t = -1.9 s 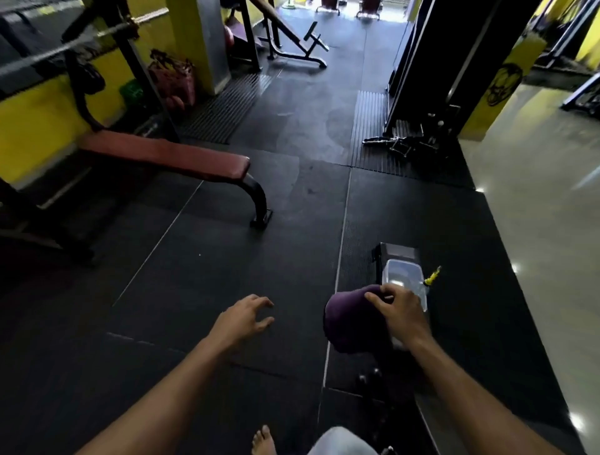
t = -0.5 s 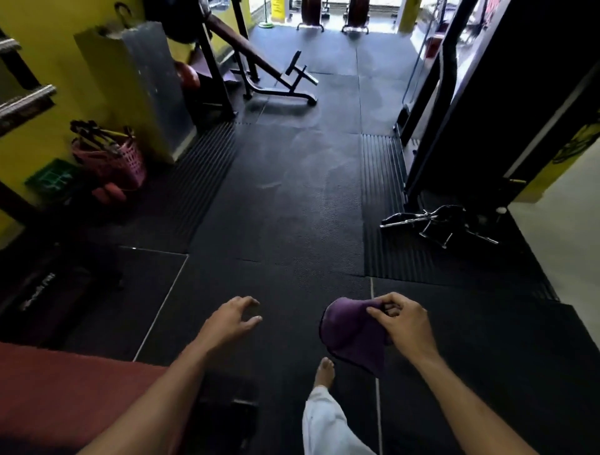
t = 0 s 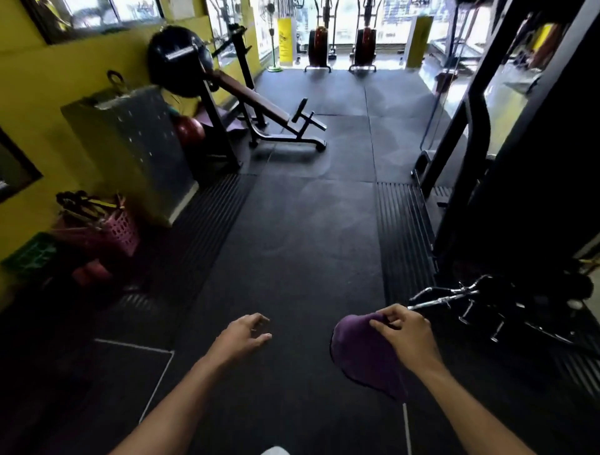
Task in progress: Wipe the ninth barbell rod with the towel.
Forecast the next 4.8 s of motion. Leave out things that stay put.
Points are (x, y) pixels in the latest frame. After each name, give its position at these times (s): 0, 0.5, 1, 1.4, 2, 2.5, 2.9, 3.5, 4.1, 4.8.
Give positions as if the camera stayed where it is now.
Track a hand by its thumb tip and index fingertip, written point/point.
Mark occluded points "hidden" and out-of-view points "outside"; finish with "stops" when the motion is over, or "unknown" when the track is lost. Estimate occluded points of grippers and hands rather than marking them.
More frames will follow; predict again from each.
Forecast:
purple towel: (366, 355) (323, 147) (329, 104) (332, 88) (352, 67) (345, 61) (356, 61) (356, 54) (342, 53) (312, 36)
left hand: (270, 340)/(268, 328) (268, 149)/(266, 144) (294, 100)/(292, 97) (310, 88)/(308, 85) (351, 74)/(350, 72) (351, 52)/(350, 52) (344, 61)/(347, 72) (351, 53)/(351, 56) (338, 51)/(338, 49) (311, 38)/(310, 34)
right hand: (370, 327)/(375, 323) (331, 125)/(334, 120) (332, 86)/(334, 83) (333, 74)/(335, 72) (352, 55)/(355, 55) (350, 57)/(350, 58) (355, 55)/(355, 56) (358, 53)/(359, 51) (345, 53)/(343, 53) (312, 33)/(311, 34)

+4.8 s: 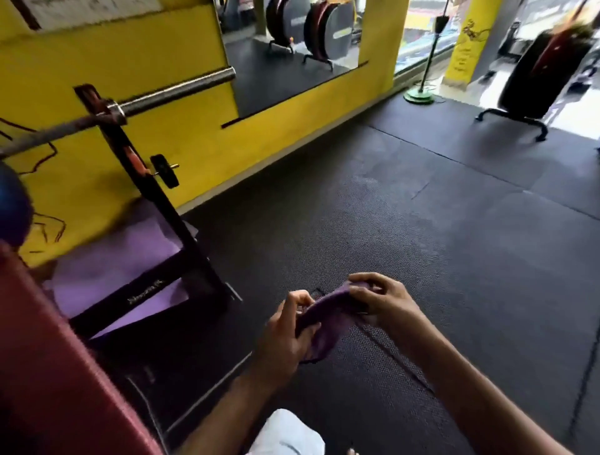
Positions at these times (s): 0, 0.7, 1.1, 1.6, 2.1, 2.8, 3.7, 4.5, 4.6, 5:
purple towel: (328, 319) (244, 160) (235, 129) (244, 89) (252, 85) (222, 81) (227, 75) (201, 81) (201, 86) (199, 90)
left hand: (321, 325)/(316, 303) (220, 152)/(218, 154) (216, 111)/(221, 115) (236, 73)/(239, 78) (200, 75)/(199, 66) (180, 88)/(182, 72) (182, 88)/(183, 66) (119, 100)/(123, 90) stops
right hand: (347, 295)/(347, 285) (239, 112)/(257, 139) (240, 114)/(247, 113) (246, 63)/(241, 73) (247, 64)/(246, 69) (198, 67)/(202, 69) (204, 58)/(206, 67) (184, 65)/(190, 70) (176, 67)/(186, 75) (181, 70)/(185, 75)

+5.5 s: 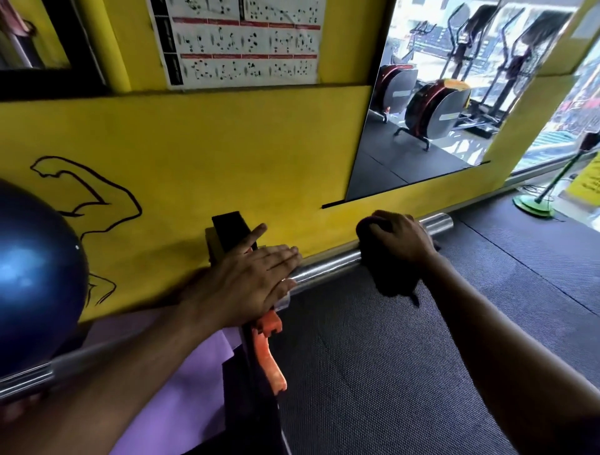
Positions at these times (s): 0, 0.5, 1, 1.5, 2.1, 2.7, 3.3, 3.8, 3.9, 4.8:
purple towel: (387, 262) (337, 279) (313, 278) (311, 283) (345, 306) (442, 260) (411, 238) (412, 238) (407, 239) (344, 273)
left hand: (292, 279)/(295, 252) (260, 301)/(268, 256) (260, 288)/(256, 240) (264, 290)/(260, 241) (267, 282)/(263, 237) (370, 272)/(387, 240) (362, 265)/(380, 241) (361, 266)/(380, 242) (362, 266)/(381, 241) (297, 275)/(305, 244)
right hand: (361, 226)/(361, 228) (327, 239)/(326, 232) (303, 280)/(299, 259) (299, 285)/(297, 261) (377, 281)/(363, 270) (490, 245)/(472, 230) (454, 231)/(443, 216) (454, 231)/(444, 222) (444, 235)/(429, 221) (408, 254)/(377, 236)

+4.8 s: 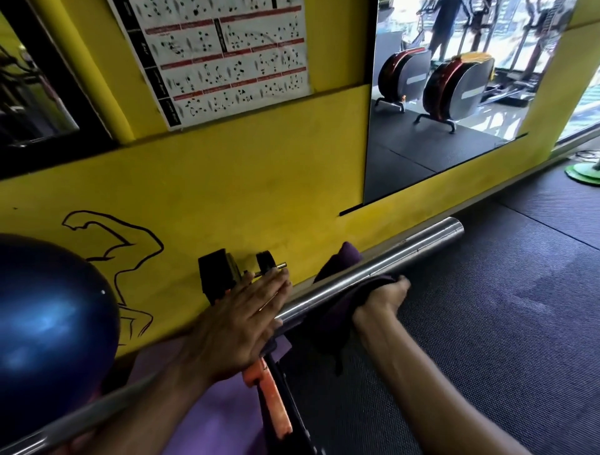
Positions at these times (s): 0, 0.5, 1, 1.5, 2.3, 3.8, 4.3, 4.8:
purple towel: (339, 300) (350, 298) (280, 340) (269, 309) (290, 402) (228, 422) (164, 442) outside
left hand: (276, 315)/(284, 279) (248, 313)/(246, 272) (240, 306)/(239, 267) (219, 323)/(216, 279) (209, 327)/(201, 281) outside/(57, 407) unknown
right hand: (409, 272)/(370, 255) (413, 268)/(379, 256) (296, 316)/(275, 312) (237, 314)/(245, 273) (296, 338)/(278, 343) (193, 375)/(212, 350) unknown

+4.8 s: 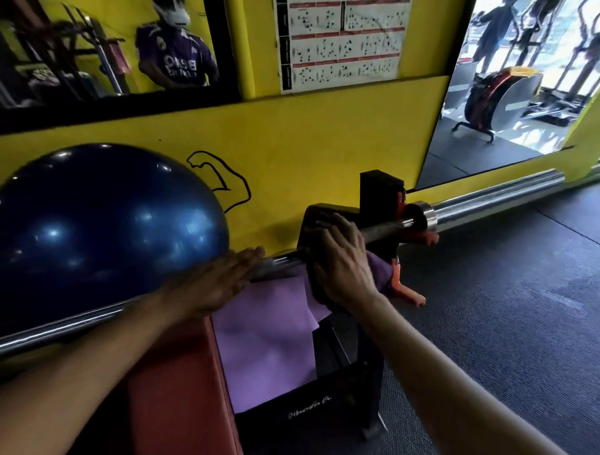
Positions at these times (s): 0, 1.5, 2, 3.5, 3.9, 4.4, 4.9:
purple towel: (345, 267) (389, 236) (345, 262) hidden hidden hidden (310, 280)
left hand: (253, 282)/(261, 253) (249, 281)/(265, 251) (239, 282)/(264, 254) unknown
right hand: (302, 257)/(306, 236) (381, 217)/(386, 212) (305, 252)/(310, 240) unknown

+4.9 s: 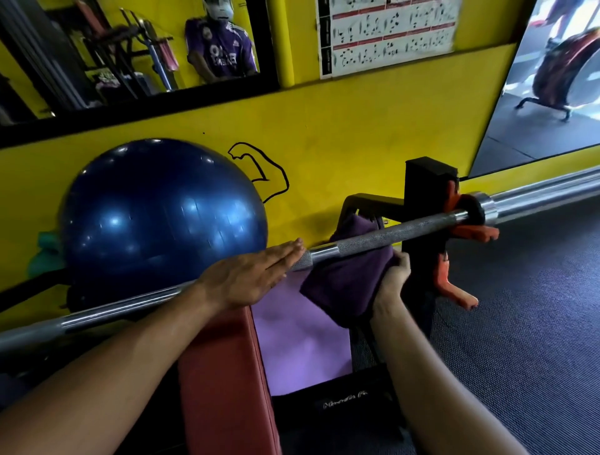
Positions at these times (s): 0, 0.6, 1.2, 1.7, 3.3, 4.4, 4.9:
purple towel: (349, 275) (385, 243) (341, 247) (319, 261) (364, 332) hidden hidden
left hand: (283, 272)/(301, 245) (274, 256)/(276, 224) (187, 271)/(169, 264) (185, 269)/(162, 266) (183, 271)/(163, 264) (151, 283)/(125, 272) (151, 281)/(123, 270)
right hand: (391, 251)/(384, 247) (416, 206)/(394, 205) (323, 270)/(309, 234) (276, 286)/(248, 254) (345, 272)/(333, 289) unknown

